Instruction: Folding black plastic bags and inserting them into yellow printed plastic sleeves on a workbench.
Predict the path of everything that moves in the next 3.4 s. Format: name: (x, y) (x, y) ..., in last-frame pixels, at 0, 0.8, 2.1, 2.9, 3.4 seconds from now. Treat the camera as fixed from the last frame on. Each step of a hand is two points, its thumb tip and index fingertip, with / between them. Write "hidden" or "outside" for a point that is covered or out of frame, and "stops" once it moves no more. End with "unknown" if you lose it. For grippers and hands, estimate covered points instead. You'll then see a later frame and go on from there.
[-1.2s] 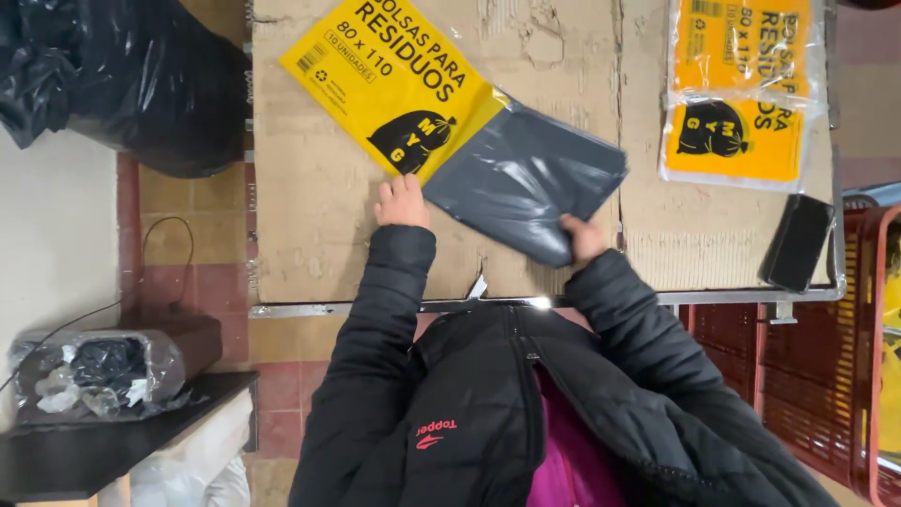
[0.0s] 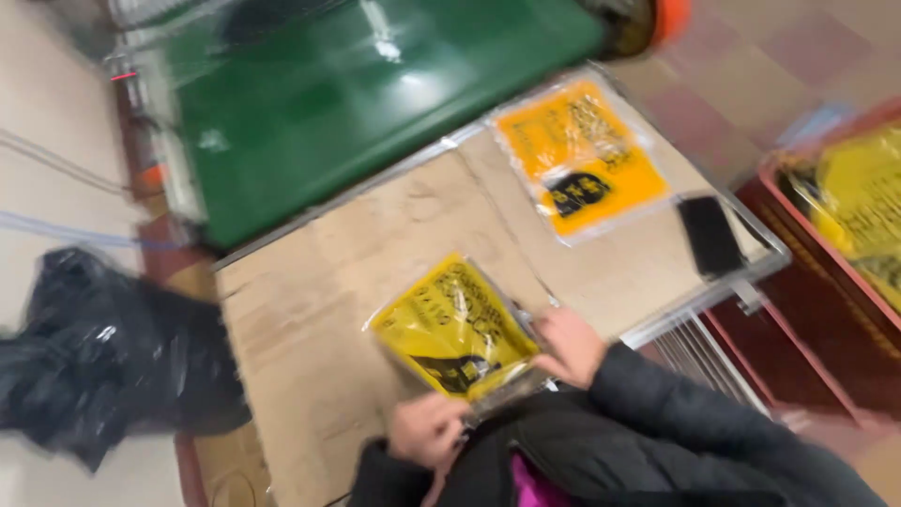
yellow printed plastic sleeve: (453, 332) outside outside stops
large flat black plastic bag: hidden hidden hidden (370, 155) (456, 305)
left hand: (455, 415)/(463, 408) (471, 305)/(472, 296) (397, 208)/(399, 212) (380, 203)/(380, 202) (465, 431)/(462, 414)
right hand: (533, 361)/(530, 325) outside (520, 264)/(519, 254) (516, 250)/(517, 243) (569, 251)/(550, 252)

